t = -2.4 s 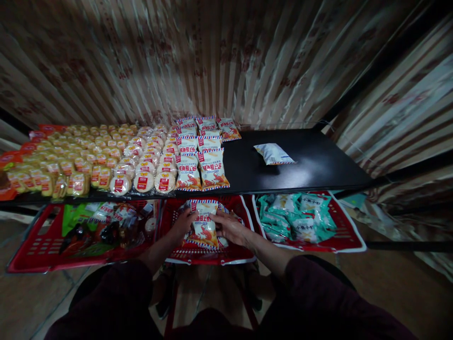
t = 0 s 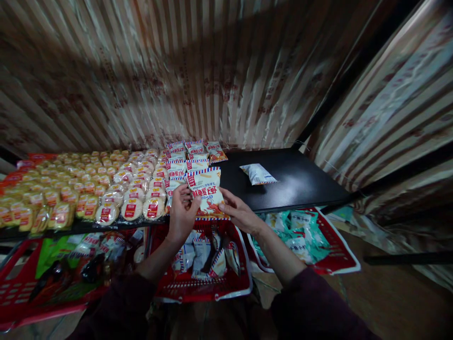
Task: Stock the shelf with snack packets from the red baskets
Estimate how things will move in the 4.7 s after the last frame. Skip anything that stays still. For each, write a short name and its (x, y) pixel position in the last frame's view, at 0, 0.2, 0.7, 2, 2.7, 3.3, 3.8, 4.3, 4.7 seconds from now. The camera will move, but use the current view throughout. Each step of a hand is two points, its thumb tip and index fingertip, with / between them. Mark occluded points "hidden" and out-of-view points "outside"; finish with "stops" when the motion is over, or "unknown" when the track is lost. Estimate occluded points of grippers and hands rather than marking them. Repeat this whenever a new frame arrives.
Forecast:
white and orange snack packet with striped edges: (207, 194) (206, 192) (199, 184) (192, 192) (208, 185) (224, 177) (230, 173) (235, 170) (237, 172)
left hand: (198, 197)/(187, 187) (195, 197)/(196, 193) (205, 200)/(197, 182) (195, 211)/(190, 202) (210, 189)/(211, 180) (218, 176)/(222, 172) (229, 176)/(223, 169) (234, 179)/(227, 171) (232, 186)/(227, 175)
right hand: (220, 207)/(212, 190) (221, 203)/(213, 189) (215, 198)/(209, 183) (212, 201)/(206, 189) (225, 190)/(219, 177) (230, 189)/(230, 171) (231, 187)/(229, 172) (242, 180)/(237, 170) (247, 176)/(240, 173)

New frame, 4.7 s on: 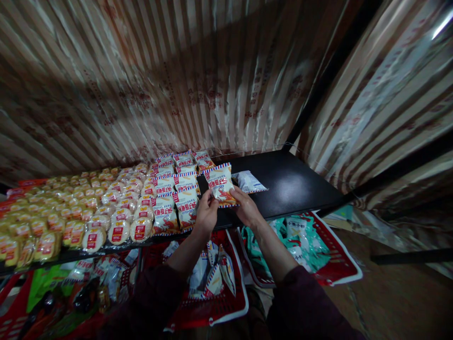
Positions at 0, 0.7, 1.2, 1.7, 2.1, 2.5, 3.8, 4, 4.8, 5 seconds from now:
white and orange snack packet with striped edges: (221, 185) (223, 186) (220, 189) (218, 187) (217, 185) (216, 185) (213, 175) (213, 172) (210, 170) (210, 170)
left hand: (217, 200)/(213, 189) (221, 194)/(219, 197) (220, 196)/(216, 197) (216, 193)/(213, 197) (214, 195)/(204, 186) (215, 194)/(208, 180) (213, 188)/(207, 175) (214, 185)/(207, 173) (212, 178)/(205, 171) (212, 178)/(205, 171)
right hand: (229, 190)/(225, 186) (231, 190)/(227, 190) (229, 190)/(227, 192) (227, 188)/(225, 190) (226, 187)/(224, 189) (224, 186)/(222, 189) (222, 177)/(218, 183) (222, 175)/(218, 179) (220, 173)/(217, 174) (219, 172)/(216, 173)

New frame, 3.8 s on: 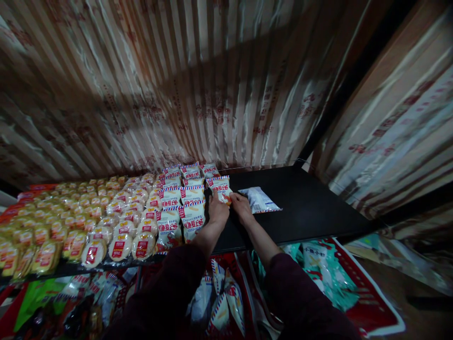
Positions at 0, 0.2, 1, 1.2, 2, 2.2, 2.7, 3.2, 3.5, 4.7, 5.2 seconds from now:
white and orange snack packet with striped edges: (260, 200) (260, 200) (260, 200) (260, 200) (260, 200) (260, 200) (260, 200) (260, 200) (260, 202) (241, 237) (242, 243)
left hand: (221, 204)/(214, 190) (222, 200)/(214, 187) (220, 193)/(213, 184) (220, 193)/(212, 185) (219, 195)/(213, 185) (219, 196)/(217, 185) (219, 195)/(211, 185) (227, 202)/(221, 191) (236, 208)/(234, 198) (231, 232)/(223, 224) unknown
right hand: (230, 192)/(226, 198) (230, 190)/(225, 195) (228, 188)/(224, 188) (227, 187)/(223, 187) (222, 185)/(225, 178) (221, 183)/(222, 179) (222, 184)/(225, 179) (236, 192)/(237, 182) (243, 199)/(247, 189) (238, 247)/(233, 228) (242, 245)/(234, 224)

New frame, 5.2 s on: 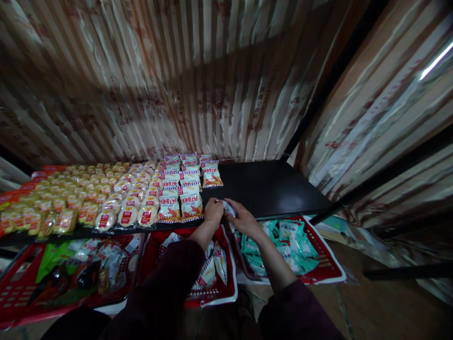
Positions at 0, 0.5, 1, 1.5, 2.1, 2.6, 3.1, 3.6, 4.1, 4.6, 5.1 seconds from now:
white and orange snack packet with striped edges: (228, 210) (233, 211) (238, 210) (239, 209) (236, 207) (234, 207) (230, 204) (227, 204) (229, 203) (227, 199) (223, 195)
right hand: (229, 215)/(224, 200) (234, 210)/(232, 197) (241, 206)/(239, 195) (243, 204)/(238, 199) (240, 202)/(233, 200) (237, 199)/(233, 199) (233, 197)/(233, 196) (232, 198)/(232, 196) (234, 196)/(234, 195) (234, 196)/(233, 196) (230, 198)/(232, 196)

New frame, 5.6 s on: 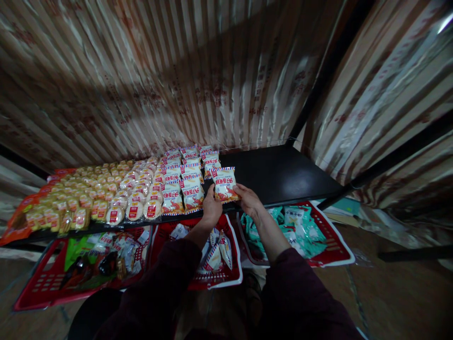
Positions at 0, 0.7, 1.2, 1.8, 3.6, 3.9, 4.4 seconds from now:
white and orange snack packet with striped edges: (225, 185) (226, 184) (225, 180) (219, 173) (215, 172) stops
left hand: (217, 199)/(213, 184) (219, 197)/(216, 183) (217, 196)/(215, 183) (216, 191)/(210, 177) (219, 182)/(207, 173) stops
right hand: (232, 188)/(232, 185) (233, 187)/(232, 183) (230, 184)/(230, 180) (226, 177)/(227, 172) (219, 180)/(225, 169) (219, 180)/(222, 170) (218, 180)/(222, 170)

